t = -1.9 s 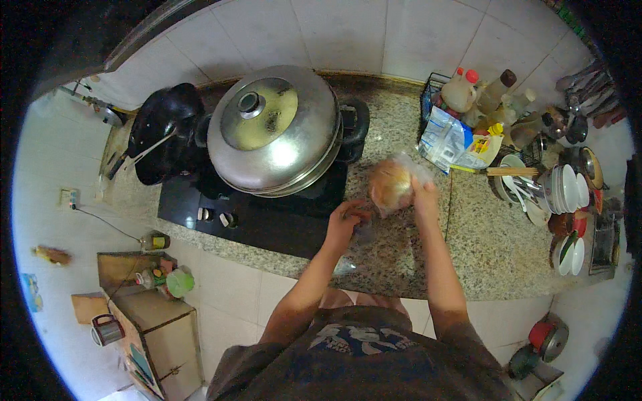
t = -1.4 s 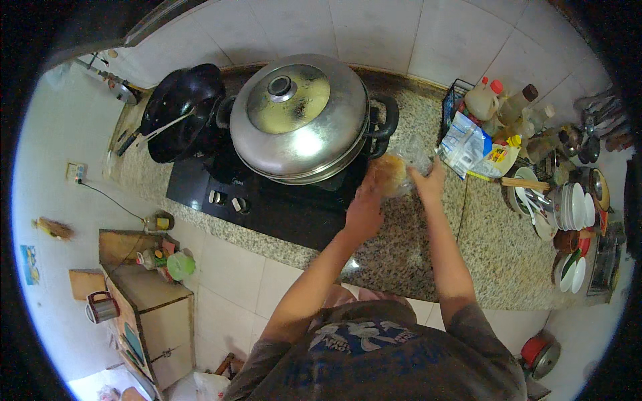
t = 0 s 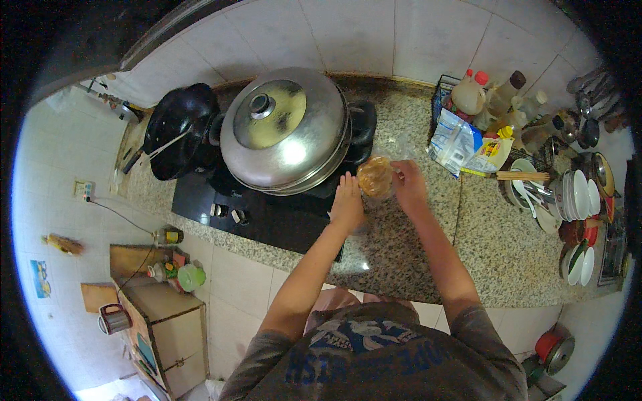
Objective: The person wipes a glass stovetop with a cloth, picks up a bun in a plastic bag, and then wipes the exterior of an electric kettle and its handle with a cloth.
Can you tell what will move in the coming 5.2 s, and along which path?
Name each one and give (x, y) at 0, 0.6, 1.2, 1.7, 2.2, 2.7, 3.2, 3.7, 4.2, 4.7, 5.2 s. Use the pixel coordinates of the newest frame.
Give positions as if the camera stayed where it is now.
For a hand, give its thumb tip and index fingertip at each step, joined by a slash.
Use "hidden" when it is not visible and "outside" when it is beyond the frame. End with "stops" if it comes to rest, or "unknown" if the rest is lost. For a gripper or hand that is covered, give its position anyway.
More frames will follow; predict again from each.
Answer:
grey cloth with blue pattern: (353, 223) (354, 235) (348, 242) (307, 230) (301, 216) (324, 233) (249, 186) (235, 238) (207, 286) (150, 296) (124, 309)
left hand: (360, 214)/(352, 177) (359, 221)/(356, 184) (347, 235)/(351, 203) (299, 226)/(286, 213) (322, 228)/(315, 207) (340, 231)/(325, 213) (261, 183)/(244, 174) (244, 247)/(240, 236) (207, 289)/(205, 277) (156, 302)/(155, 301) (123, 316)/(124, 309)
right hand: (395, 174)/(395, 164) (387, 176)/(388, 165) (392, 172)/(394, 168) (395, 172)/(396, 166) (417, 228)/(413, 223) (411, 239)/(407, 237) (405, 253)/(401, 251) (298, 246)/(294, 246) (209, 295)/(200, 279) (143, 296)/(145, 291) (117, 300)/(119, 299)

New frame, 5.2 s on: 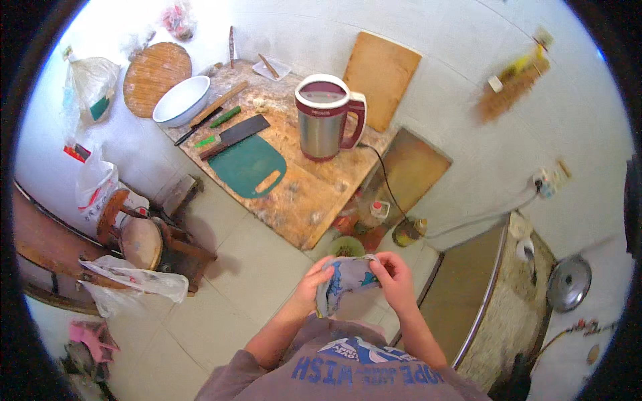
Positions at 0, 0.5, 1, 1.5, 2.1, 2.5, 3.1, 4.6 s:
grey cloth with blue pattern: (347, 280) (304, 169) (295, 119) (298, 109) (296, 129) (306, 94) (302, 103) (307, 124)
left hand: (332, 271)/(348, 261) (288, 160)/(296, 157) (300, 118)/(292, 110) (302, 111)/(301, 105) (292, 121)/(290, 118) (303, 96)/(308, 90) (299, 103)/(302, 92) (314, 119)/(308, 116)
right hand: (374, 267)/(374, 266) (407, 164)/(403, 166) (332, 86)/(327, 78) stops

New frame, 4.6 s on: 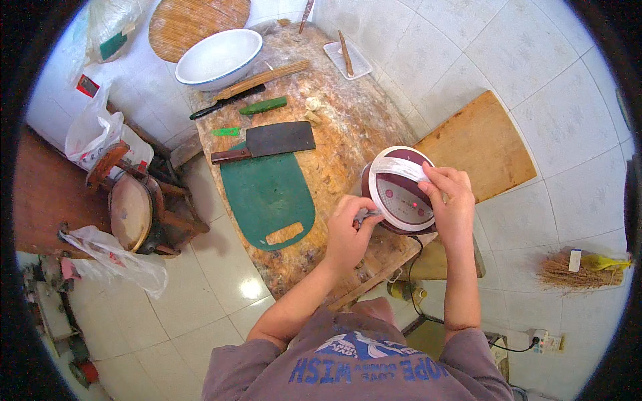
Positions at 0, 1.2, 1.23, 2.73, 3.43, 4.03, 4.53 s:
grey cloth with blue pattern: (364, 216) (360, 199) (358, 211) (359, 204) (371, 226) (363, 221) (361, 213)
left hand: (378, 213)/(371, 204) (367, 178)/(361, 180) (367, 184)/(360, 186) (367, 171)/(361, 174) (369, 201)/(365, 208) (369, 204)/(364, 208) (361, 190)/(357, 195)
right hand: (423, 186)/(426, 166) (420, 183)/(423, 165) (420, 183)/(423, 166) (418, 180)/(421, 164) (413, 179)/(418, 163) stops

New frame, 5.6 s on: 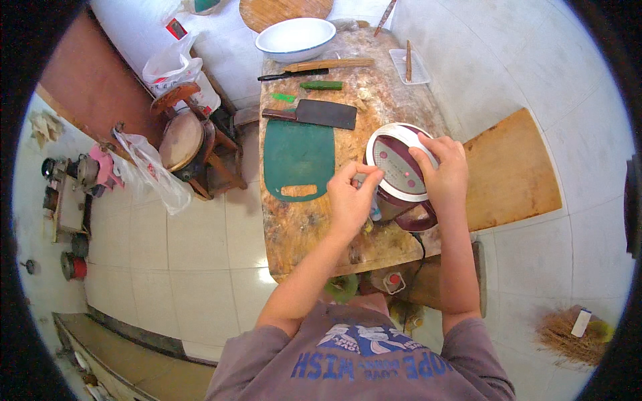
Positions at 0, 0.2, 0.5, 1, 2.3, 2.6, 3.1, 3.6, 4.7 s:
grey cloth with blue pattern: (369, 196) (362, 173) (361, 176) (361, 157) hidden (363, 159) (400, 261) (373, 191) (402, 242)
left hand: (377, 170)/(372, 171) (373, 154)/(368, 153) (376, 163)/(371, 162) (372, 152)/(368, 152) (387, 182)/(385, 179) (376, 151)/(372, 152) (408, 250)/(408, 245) (378, 185)/(373, 177) (421, 246)/(429, 222)

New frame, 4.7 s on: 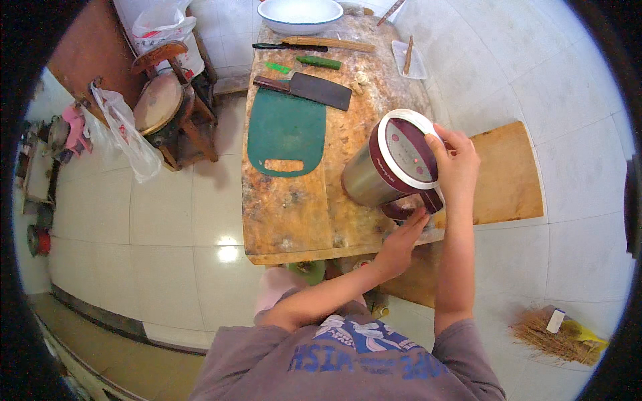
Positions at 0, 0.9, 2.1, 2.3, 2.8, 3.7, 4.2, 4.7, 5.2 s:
grey cloth with blue pattern: (393, 231) (441, 249) (468, 143) (429, 113) (440, 151) (438, 156) (399, 109) (437, 164) (397, 113)
left hand: (412, 236)/(423, 213) (442, 260)/(447, 229) (325, 175)/(332, 174) (380, 135)/(388, 125) (424, 149)/(428, 137) (419, 149)/(426, 135) stops
right hand: (430, 138)/(438, 129) (429, 258)/(431, 243) (462, 148)/(465, 144) (427, 123)/(429, 113) (436, 168)/(435, 157) (435, 166)/(437, 159) (397, 111)/(397, 105) (434, 171)/(435, 167) (389, 102)/(394, 106)

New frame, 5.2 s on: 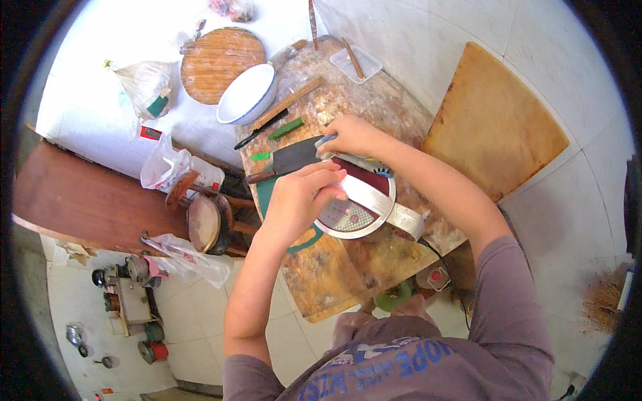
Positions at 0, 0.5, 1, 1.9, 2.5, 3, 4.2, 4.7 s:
grey cloth with blue pattern: (341, 150) (410, 198) (370, 155) (389, 185) (390, 174) (391, 196) (385, 194) (392, 152)
left hand: (340, 194)/(340, 177) (337, 193)/(339, 173) (341, 195)/(342, 176) (343, 189)/(346, 167) (347, 182)/(348, 166) stops
right hand: (323, 150)/(336, 145) (400, 182)/(407, 181) (360, 155)/(365, 147) (388, 206)/(375, 172) (366, 156)/(379, 157) (380, 199)/(376, 169) (383, 183)/(384, 168) (401, 134)/(403, 133)

